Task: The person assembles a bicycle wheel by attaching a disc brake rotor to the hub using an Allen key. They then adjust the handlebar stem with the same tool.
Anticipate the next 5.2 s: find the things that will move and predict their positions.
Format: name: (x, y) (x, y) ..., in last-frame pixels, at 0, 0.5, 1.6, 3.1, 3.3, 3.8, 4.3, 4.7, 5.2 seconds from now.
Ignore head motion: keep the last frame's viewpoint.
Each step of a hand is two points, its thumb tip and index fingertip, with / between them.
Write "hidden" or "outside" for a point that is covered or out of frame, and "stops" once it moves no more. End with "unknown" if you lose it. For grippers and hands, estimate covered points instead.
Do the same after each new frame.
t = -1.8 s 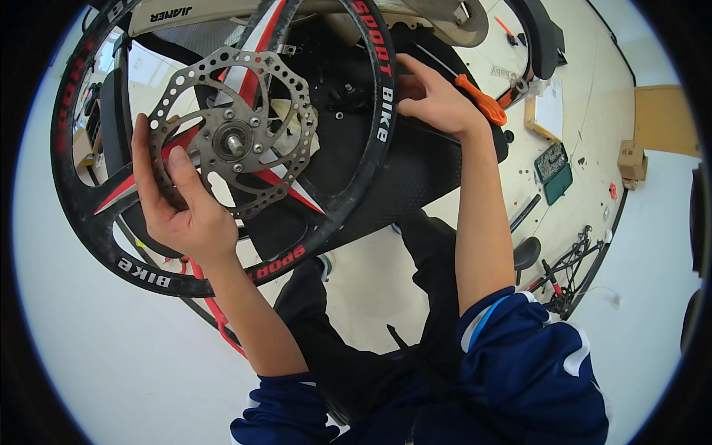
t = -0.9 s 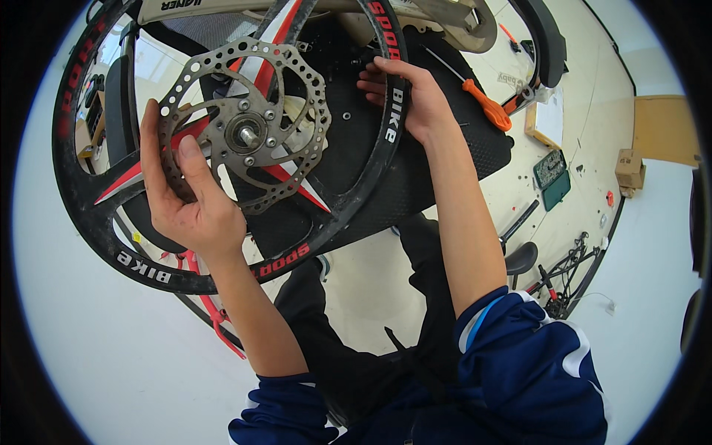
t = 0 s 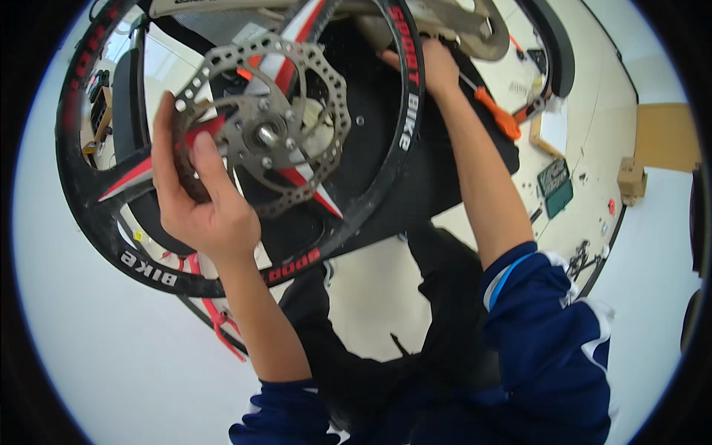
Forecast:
black bicycle wheel with disc brake rotor: (261, 133) (271, 124) (279, 125) (270, 124) (264, 116) (253, 131) (262, 121) stops
silver stem bolt with black cap: hidden (457, 58) (305, 151) (278, 146) (273, 136) (392, 60) (234, 222) (257, 314) (347, 275)
left hand: (202, 130)/(166, 94) (212, 127)/(178, 89) (216, 128)/(182, 89) (214, 131)/(190, 83) (211, 126)/(187, 80) (243, 141)/(193, 106) (260, 336)/(238, 322) (249, 303)/(247, 298) (224, 241)/(189, 248)
right hand: (384, 57)/(413, 52) (452, 62)/(452, 63) (311, 162)/(309, 142) (280, 157)/(305, 147) (272, 150)/(298, 140) (444, 91)/(423, 80) (269, 250)/(206, 195) (256, 320)/(256, 305) (352, 288)/(345, 283)

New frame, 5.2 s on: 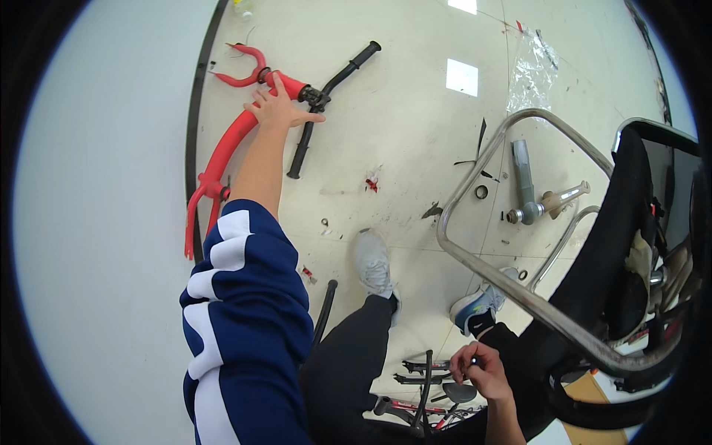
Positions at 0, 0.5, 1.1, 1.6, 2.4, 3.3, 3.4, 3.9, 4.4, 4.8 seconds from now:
silver stem bolt with black cap: (475, 360) (473, 352) (472, 359) (456, 347) hidden hidden hidden hidden hidden hidden
red bike frame with fork and black handlebar: (283, 86) (297, 95) (313, 125) (306, 200) (240, 346) (228, 402) (241, 396) (269, 394) (259, 402) (262, 378)
left hand: (318, 121)/(272, 74) (323, 131)/(293, 80) (325, 175)/(309, 106) (326, 248)/(303, 154) (295, 362)/(230, 302) (306, 380)/(194, 383) (316, 371)/(210, 386) (190, 394)/(128, 357) (242, 380)/(170, 320) (106, 425)/(102, 407)
right hand: (463, 372)/(466, 366) (463, 363)/(467, 355) (460, 372)/(464, 364) (443, 357)/(443, 353) (323, 327)/(330, 337) (355, 392)/(351, 392) (373, 383)/(367, 384) (395, 382)/(385, 379) (390, 372)/(383, 371) (406, 361)/(398, 364)

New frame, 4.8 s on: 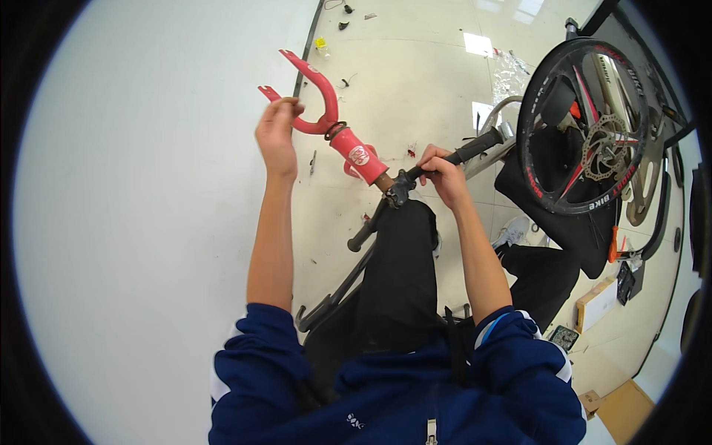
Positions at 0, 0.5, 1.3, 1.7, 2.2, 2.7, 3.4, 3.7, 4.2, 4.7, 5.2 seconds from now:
red bike frame with fork and black handlebar: (358, 156) (363, 157) (363, 156) (366, 157) (367, 158) (366, 155) (361, 152) (358, 150) (373, 149) (350, 150) (366, 134)
left hand: (292, 109)/(298, 105) (263, 137)/(265, 126) (294, 130)/(279, 116) (296, 149)/(281, 124) (304, 155)/(282, 129) (308, 135)/(293, 118) (360, 128)/(331, 107) (352, 124)/(327, 108) (368, 121)/(346, 105) (342, 120)/(323, 111) (355, 108)/(332, 99)
right hand: (427, 164)/(423, 165) (430, 165)/(427, 167) (430, 163)/(428, 167) (431, 164)/(429, 167) (431, 163)/(429, 167) (431, 163)/(429, 166) (427, 150)/(421, 155) (427, 139)/(422, 146) (436, 148)/(432, 156) (411, 145)/(410, 154) (421, 188)/(413, 179)

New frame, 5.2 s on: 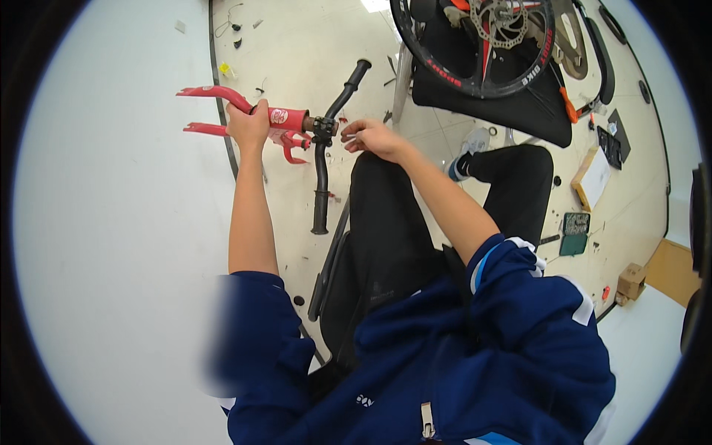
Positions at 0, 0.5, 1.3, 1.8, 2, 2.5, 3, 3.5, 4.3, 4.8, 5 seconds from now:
silver stem bolt with black cap: (346, 137) (334, 122) (321, 121) (308, 115) (311, 116) (313, 116) (315, 116) (314, 118) stops
red bike frame with fork and black handlebar: (283, 117) (270, 119) (260, 118) (251, 119) (250, 118) (254, 118) stops
left hand: (262, 101)/(242, 104) (250, 105)/(232, 110) (241, 104)/(226, 111) stops
right hand: (352, 138)/(342, 134) (334, 130)/(330, 119) (318, 125)/(316, 111) (314, 123)/(308, 101) (314, 122)/(313, 110) (316, 123)/(322, 118) (317, 107)/(323, 132) (323, 117)/(318, 116) (319, 118)/(320, 125) stops

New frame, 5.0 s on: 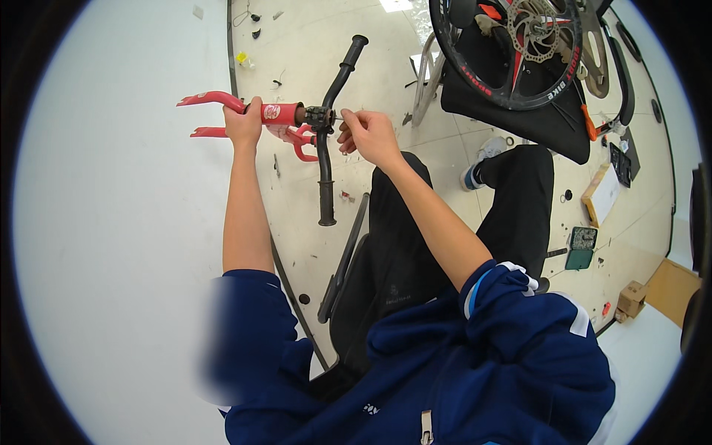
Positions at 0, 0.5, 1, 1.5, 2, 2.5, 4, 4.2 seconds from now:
red bike frame with fork and black handlebar: (276, 112) (275, 111) (270, 113) (268, 114) (263, 113) (270, 113) (253, 112) (257, 111)
dark Allen key: hidden hidden hidden hidden (571, 113) (571, 113) (545, 119) (387, 105)
left hand: (257, 97)/(241, 102) (256, 97)/(241, 103) (252, 98)/(238, 105) (245, 100)/(220, 107) (322, 129)/(318, 99) (330, 126)/(325, 107) (317, 112)/(313, 103) (322, 113)/(319, 105)
right hand: (343, 112)/(340, 127) (344, 116)/(344, 118) (342, 114)/(343, 121) (330, 108)/(329, 128) (329, 107)/(328, 132) (327, 101)/(326, 133) (525, 116)/(523, 115) (374, 108)/(374, 108)

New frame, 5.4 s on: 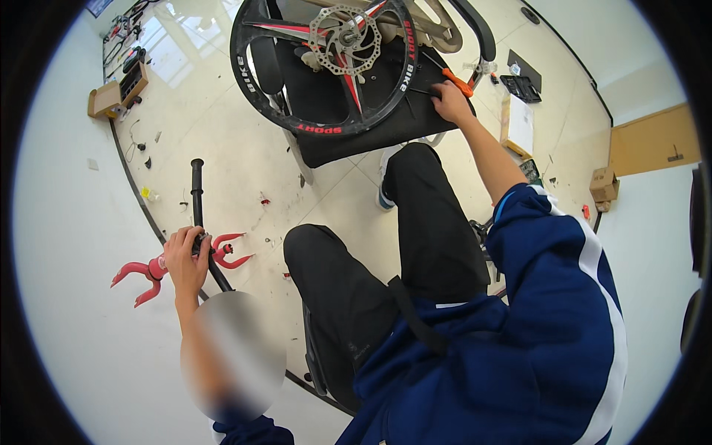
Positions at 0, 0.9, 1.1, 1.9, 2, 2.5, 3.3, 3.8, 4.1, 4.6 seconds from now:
dark Allen key: (427, 92) (230, 213) (225, 217) stops
right hand: (433, 94)/(433, 87) (229, 212)/(228, 212) (224, 215)/(224, 215) (227, 210)/(227, 210) (226, 211)/(227, 211) (222, 210)/(225, 214) (216, 213)/(217, 213) (217, 216)/(216, 212) (219, 211)/(220, 211) (224, 213)/(222, 207)

